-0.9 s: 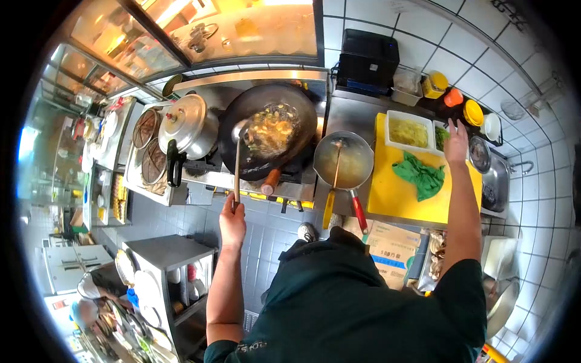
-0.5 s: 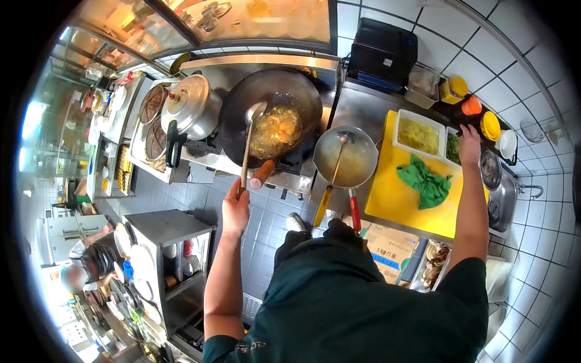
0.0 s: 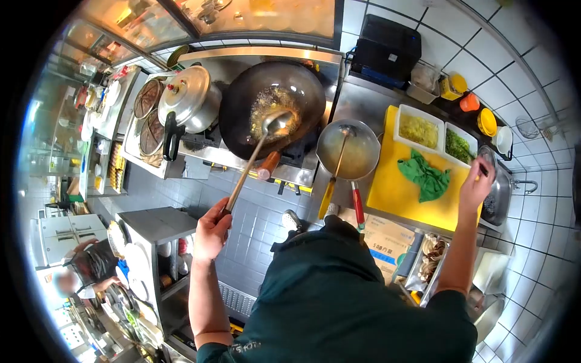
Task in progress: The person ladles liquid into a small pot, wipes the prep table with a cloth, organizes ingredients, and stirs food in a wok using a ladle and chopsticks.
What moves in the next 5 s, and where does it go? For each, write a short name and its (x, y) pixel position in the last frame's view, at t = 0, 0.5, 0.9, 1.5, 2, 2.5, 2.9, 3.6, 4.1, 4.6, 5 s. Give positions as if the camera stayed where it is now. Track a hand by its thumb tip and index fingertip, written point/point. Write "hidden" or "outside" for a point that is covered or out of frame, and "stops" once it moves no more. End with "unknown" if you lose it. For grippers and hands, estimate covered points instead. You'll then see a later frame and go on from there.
long-handled metal ladle: (255, 155) (239, 152) (224, 145) (220, 161) (220, 162) (222, 158) (224, 163) (221, 162) (228, 161) (223, 161) (230, 156)
pair of dark chopsticks: (482, 168) (419, 165) (345, 113) (261, 112) (265, 104) (264, 107) (260, 97) (269, 105) (258, 95) (265, 92) (274, 88)
golden fried food pieces: (273, 116) (275, 115) (273, 119) (273, 119) (273, 119) (273, 119) (273, 119) (246, 130) (249, 129) (243, 132) (247, 126)
left hand: (231, 217)/(229, 200) (239, 198)/(233, 184) (238, 209)/(225, 194) (235, 219)/(228, 214) (234, 219)/(227, 214) (234, 216)/(228, 211) (237, 212)/(236, 208) (231, 208)/(235, 206) (231, 206)/(239, 203) (230, 210)/(236, 206) (233, 200)/(240, 197)
right hand: (473, 161)/(475, 157) (429, 167)/(432, 162) (351, 112)/(348, 107) (263, 111)/(259, 108) (266, 96)/(267, 95) (264, 100)/(265, 100) (268, 81)/(267, 83) (270, 98)/(271, 98) (259, 91)/(257, 88) (265, 84)/(267, 83) (275, 79)/(276, 77)

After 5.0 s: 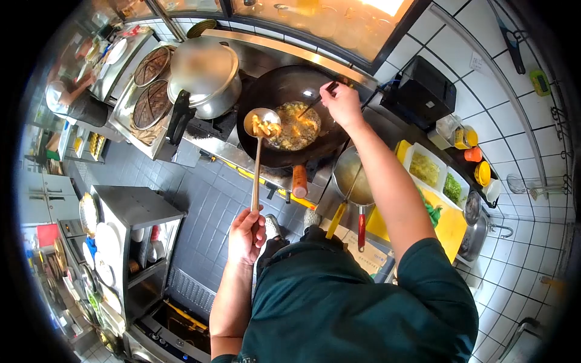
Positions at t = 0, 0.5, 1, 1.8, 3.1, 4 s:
pair of dark chopsticks: (317, 100) (315, 106) (312, 117) (326, 107) (303, 107) (392, 238)
golden fried food pieces: (265, 127) (264, 126) (262, 126) (269, 130) (266, 124) (290, 109)
left hand: (254, 210)/(261, 208) (254, 212)/(261, 210) (254, 213)/(259, 210) (256, 211)/(262, 209) (244, 207)/(252, 206) (225, 224)/(242, 221)
right hand: (321, 91)/(321, 89) (313, 103)/(314, 102) (315, 112)/(315, 110) (327, 104)/(327, 102) (310, 102)/(308, 100) (384, 241)/(392, 236)

